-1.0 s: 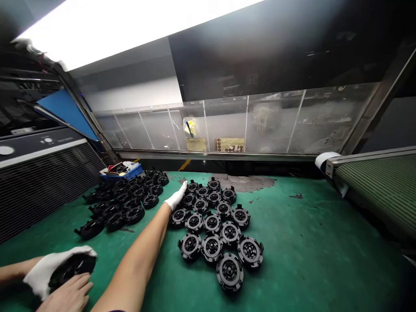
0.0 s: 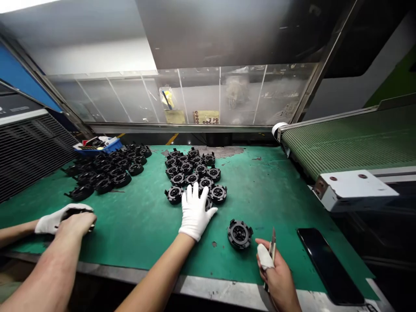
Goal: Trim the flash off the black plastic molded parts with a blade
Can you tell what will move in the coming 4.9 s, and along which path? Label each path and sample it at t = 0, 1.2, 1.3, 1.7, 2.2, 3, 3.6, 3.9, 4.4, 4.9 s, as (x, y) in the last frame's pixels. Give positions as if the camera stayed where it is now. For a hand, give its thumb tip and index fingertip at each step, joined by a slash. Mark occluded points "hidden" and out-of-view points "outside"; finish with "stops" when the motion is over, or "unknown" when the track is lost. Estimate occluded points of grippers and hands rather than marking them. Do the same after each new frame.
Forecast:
round black plastic molded part: (239, 235) (239, 235) (239, 235) (239, 235) (239, 235) (225, 254) (228, 254) (226, 259) (211, 258) (212, 257)
metal trimming blade: (272, 249) (274, 249) (274, 250) (275, 250) (275, 250) (263, 272) (247, 265) (275, 240) (239, 261) (256, 228)
round black plastic molded part: (205, 203) (201, 191) (200, 190) (210, 187) stops
left hand: (216, 208)/(206, 187) (229, 193)/(230, 190) (228, 190)/(228, 188) (223, 186)/(223, 179) (190, 191)/(173, 182) (225, 275)/(223, 230) (235, 274)/(226, 231) (232, 277)/(228, 232) (218, 283)/(204, 233) (219, 276)/(210, 237)

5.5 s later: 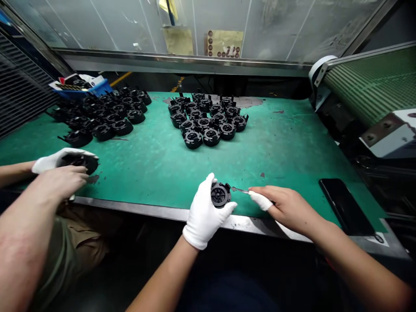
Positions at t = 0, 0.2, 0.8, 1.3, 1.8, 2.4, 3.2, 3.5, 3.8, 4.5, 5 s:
round black plastic molded part: (220, 195) (223, 198) (223, 197) (235, 204) (235, 203) (230, 201) stops
metal trimming blade: (242, 191) (239, 194) (267, 163) (244, 205) (243, 203) (244, 203) (242, 202) (241, 203) (241, 202) (246, 199) (241, 203)
left hand: (233, 207)/(212, 174) (233, 206)/(216, 176) (231, 206)/(218, 177) (250, 214)/(232, 185) (249, 214)/(228, 183) (247, 220)/(225, 180) (246, 212)/(227, 182) (246, 211)/(227, 182) (247, 212)/(227, 182) (247, 214)/(228, 181) (246, 216)/(228, 181)
right hand: (262, 200)/(250, 194) (251, 197)/(242, 192) (282, 175)/(269, 166) (263, 215)/(250, 204) (261, 212)/(251, 201) (259, 209)/(249, 202) (261, 209)/(249, 200) (263, 211)/(249, 200) (262, 213)/(249, 201) (265, 213)/(252, 202) (267, 219)/(251, 202)

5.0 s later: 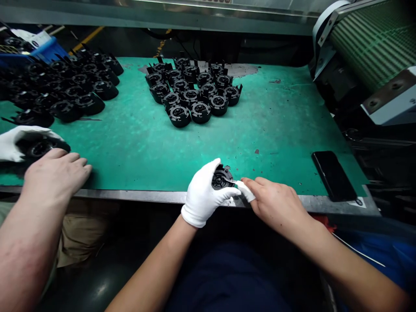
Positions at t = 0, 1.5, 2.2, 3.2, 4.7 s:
right hand: (259, 195)/(244, 180) (247, 189)/(237, 184) (249, 189)/(236, 181) (252, 186)/(240, 179) (250, 197)/(241, 196)

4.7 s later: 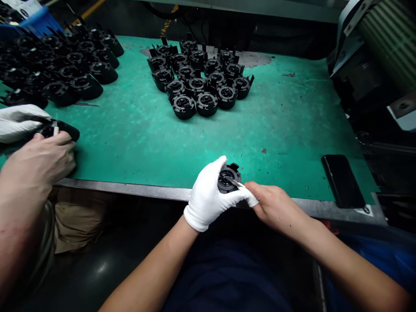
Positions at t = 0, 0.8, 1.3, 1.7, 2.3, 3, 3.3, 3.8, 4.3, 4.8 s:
round black plastic molded part: (228, 179) (229, 180) (229, 181) (228, 179) (227, 179) (228, 178) (230, 177) (238, 178) stops
metal trimming blade: (238, 185) (241, 182) (247, 178) (253, 176) (239, 171) (240, 181) (242, 177) (252, 180) (249, 185) (251, 187)
left hand: (249, 195)/(225, 158) (248, 197)/(227, 160) (248, 199)/(233, 171) (244, 193)/(223, 160) (238, 188)/(220, 158) (240, 187)/(221, 159) (241, 186)/(220, 159) (244, 193)/(222, 158) (245, 193)/(231, 161) (251, 196)/(230, 165)
right hand: (254, 198)/(245, 197) (263, 195)/(248, 191) (268, 193)/(258, 195) (269, 187)/(254, 178) (264, 178)/(251, 177) (265, 196)/(255, 197) (260, 198)/(246, 191) (270, 191)/(254, 181) (274, 205)/(256, 200) (273, 207)/(254, 190)

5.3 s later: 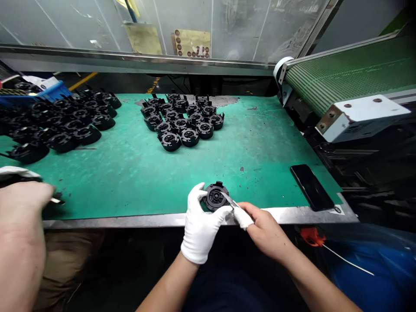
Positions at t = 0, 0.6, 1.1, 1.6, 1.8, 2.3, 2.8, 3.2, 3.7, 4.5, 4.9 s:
metal trimming blade: (230, 201) (230, 194) (229, 196) (230, 204) (228, 214) (228, 198) (229, 192) (238, 207) (243, 198) (231, 200) (237, 208)
left hand: (226, 207)/(205, 190) (223, 215)/(199, 186) (224, 208)/(207, 183) (227, 209)/(208, 184) (228, 208)/(208, 185) (228, 207)/(209, 185) (229, 205)/(211, 185) (234, 206)/(213, 188) (234, 212)/(217, 185) (221, 212)/(220, 182) (235, 213)/(217, 188)
right hand: (242, 217)/(230, 205) (245, 203)/(229, 194) (248, 204)/(234, 196) (249, 216)/(232, 205) (243, 222)/(230, 210) (244, 205)/(233, 196) (244, 199)/(233, 190) (254, 215)/(241, 206) (255, 207)/(245, 201) (249, 203)/(237, 198) (255, 216)/(243, 209)

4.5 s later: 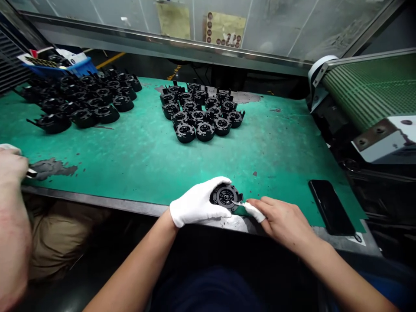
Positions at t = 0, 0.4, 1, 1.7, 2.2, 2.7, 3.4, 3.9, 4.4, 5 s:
round black plastic molded part: (227, 198) (230, 204) (232, 203) (231, 206) (211, 210) (204, 205) (209, 207) (210, 207) (213, 207) (215, 204)
metal trimming blade: (240, 204) (245, 214) (244, 218) (241, 224) (233, 218) (221, 216) (224, 203) (221, 202) (226, 201) (228, 214)
left hand: (230, 216)/(233, 184) (245, 219)/(228, 190) (245, 220)/(226, 187) (240, 221)/(228, 182) (204, 199)/(210, 187) (208, 219)/(198, 183) (219, 213)/(202, 189) (220, 212)/(203, 191) (222, 212)/(204, 192) (225, 218)/(218, 185)
right hand: (260, 212)/(247, 203) (264, 226)/(251, 216) (261, 233)/(241, 220) (261, 230)/(242, 225) (256, 231)/(238, 218) (239, 224)/(226, 213) (240, 213)/(230, 202) (241, 216)/(229, 202) (240, 212)/(231, 201) (245, 225)/(232, 223)

